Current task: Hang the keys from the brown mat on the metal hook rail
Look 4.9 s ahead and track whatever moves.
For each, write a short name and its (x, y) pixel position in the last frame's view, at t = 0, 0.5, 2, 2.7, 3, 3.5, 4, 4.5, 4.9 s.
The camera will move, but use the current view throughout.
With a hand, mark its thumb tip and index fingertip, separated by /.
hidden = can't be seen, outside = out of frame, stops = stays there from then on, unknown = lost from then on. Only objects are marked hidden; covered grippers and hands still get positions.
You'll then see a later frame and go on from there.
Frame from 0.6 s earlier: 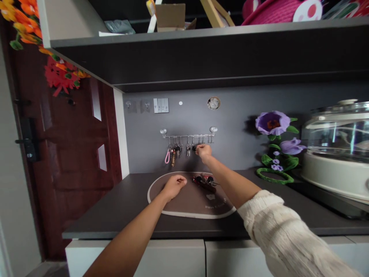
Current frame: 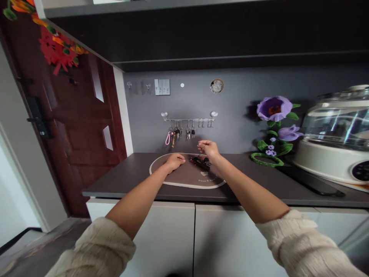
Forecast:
keys with red strap: (195, 161) (195, 161) (192, 159) (191, 154) (190, 154) (191, 152) (190, 153) (194, 156) (197, 148)
left hand: (185, 161)/(186, 160) (191, 161)/(191, 161) (188, 153)/(190, 154) (188, 148)/(189, 148) (187, 146)/(188, 146) (189, 145)/(189, 146) (186, 144)/(187, 144) (190, 149)/(190, 149) (195, 152)/(195, 152)
right hand: (199, 144)/(199, 143) (200, 154)/(199, 151) (202, 150)/(201, 149) (197, 152)/(196, 152) (193, 155)/(192, 155) (190, 157)/(191, 157) (191, 155)/(191, 156) (198, 146)/(197, 147) (199, 138)/(199, 140)

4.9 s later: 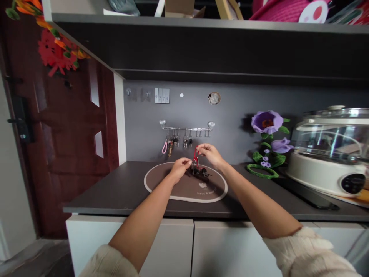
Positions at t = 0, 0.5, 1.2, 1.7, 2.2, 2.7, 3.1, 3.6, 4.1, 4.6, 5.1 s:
keys with red strap: (195, 158) (198, 145) stops
keys with dark leather strap: (199, 174) (199, 174) (199, 174) (199, 174) (199, 174) (199, 174) (193, 171) (194, 172) (192, 169) stops
left hand: (193, 161)/(193, 162) (187, 160)/(187, 166) (187, 160)/(187, 167) (186, 160)/(186, 167) (186, 160)/(186, 166) (186, 166)/(187, 167) (187, 171)/(189, 168) (187, 168)/(188, 167) (186, 162)/(191, 162) (189, 160)/(192, 157) (190, 160)/(193, 157)
right hand: (197, 147)/(197, 149) (199, 136)/(199, 137) (200, 134)/(199, 134) (199, 137)/(198, 138) (200, 135)/(197, 135) (199, 156)/(196, 155) (198, 166)/(195, 166) (198, 167)/(195, 166) (196, 165)/(193, 164) (194, 164)/(192, 161) (194, 163)/(192, 164)

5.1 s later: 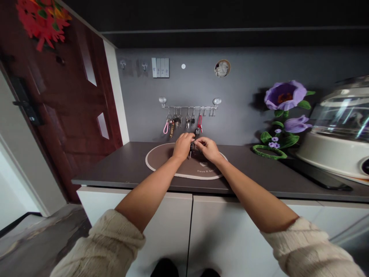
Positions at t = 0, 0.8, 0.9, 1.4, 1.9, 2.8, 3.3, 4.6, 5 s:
keys with dark leather strap: (193, 148) (203, 141) (203, 140) (207, 136) (210, 124) (207, 127) stops
left hand: (193, 139)/(195, 137) (194, 140)/(195, 141) (194, 140)/(195, 142) (193, 141)/(195, 145) (193, 142)/(194, 145) (192, 141)/(193, 145) (191, 141)/(193, 144) (193, 146)/(195, 147) (193, 148)/(195, 149)
right hand: (196, 142)/(195, 144) (207, 133)/(206, 136) (208, 133)/(207, 135) (211, 119)/(211, 124) (212, 112)/(212, 114) (208, 117)/(209, 119) (208, 117)/(208, 120) (207, 145)/(206, 146) (208, 153)/(202, 152)

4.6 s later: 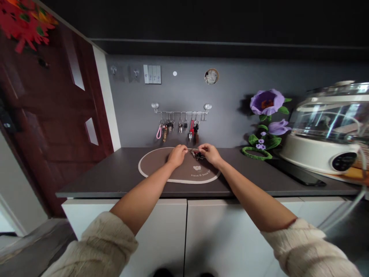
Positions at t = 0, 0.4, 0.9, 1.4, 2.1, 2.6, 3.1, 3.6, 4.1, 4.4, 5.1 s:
silver keys on large ring: (199, 156) (200, 156) (199, 156) (199, 155) (195, 152) (193, 152) (198, 150) (204, 137) (203, 129) stops
right hand: (199, 149)/(198, 149) (200, 156)/(195, 156) (201, 156)/(196, 157) (199, 151)/(197, 154) (195, 148)/(194, 149) (194, 149)/(195, 150) (198, 144)/(199, 147) (206, 131)/(206, 133) (206, 120)/(205, 121) (206, 120)/(204, 121) (204, 124)/(203, 125)

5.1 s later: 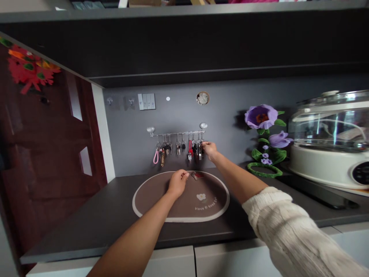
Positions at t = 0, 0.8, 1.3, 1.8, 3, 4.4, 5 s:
small key set on ring: (195, 175) (195, 175) (195, 175) (193, 175) (192, 168) (206, 143) (205, 146)
right hand: (201, 143)/(200, 144) (202, 156)/(200, 155) (195, 173)/(195, 173) (194, 174)/(193, 175) (191, 163)/(193, 164) (206, 138)/(206, 138) (205, 142)/(204, 141)

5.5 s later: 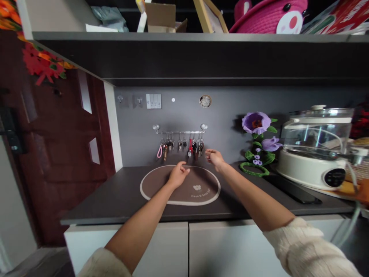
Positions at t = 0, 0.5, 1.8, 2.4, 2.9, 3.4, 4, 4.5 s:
keys with red strap: (190, 148) (190, 148) (190, 148) (189, 145) (193, 141) (194, 154) (185, 185) (185, 185)
keys with dark leather strap: (195, 148) (195, 148) (195, 147) (193, 145) (197, 140) (196, 155) (192, 177) (192, 177)
silver keys on large ring: (199, 147) (199, 147) (200, 145) (197, 144) (200, 137) (198, 145) (196, 176) (196, 176)
small key set on ring: (202, 146) (202, 146) (204, 145) (200, 143) (204, 136) (201, 143) hidden hidden
keys with pink loop: (160, 151) (160, 151) (160, 145) (165, 142) (161, 137) (165, 143) hidden hidden
keys with tan fob: (165, 152) (165, 152) (165, 152) (171, 145) (171, 147) (170, 156) (165, 184) (164, 186)
black and silver key bunch: (170, 145) (170, 145) (170, 145) (176, 148) (169, 138) (172, 144) (177, 177) (173, 175)
left hand: (189, 170)/(187, 163) (179, 190)/(165, 159) (171, 146)/(162, 142) (177, 141)/(169, 142) (172, 135)/(164, 136) (178, 146)/(169, 142) (175, 172)/(175, 166) (172, 175)/(176, 173)
right hand: (206, 153)/(206, 151) (199, 187)/(212, 157) (195, 145)/(206, 140) (189, 142)/(201, 141) (196, 133)/(205, 134) (193, 144)/(201, 141) (185, 155)/(190, 152) (179, 141)/(181, 142)

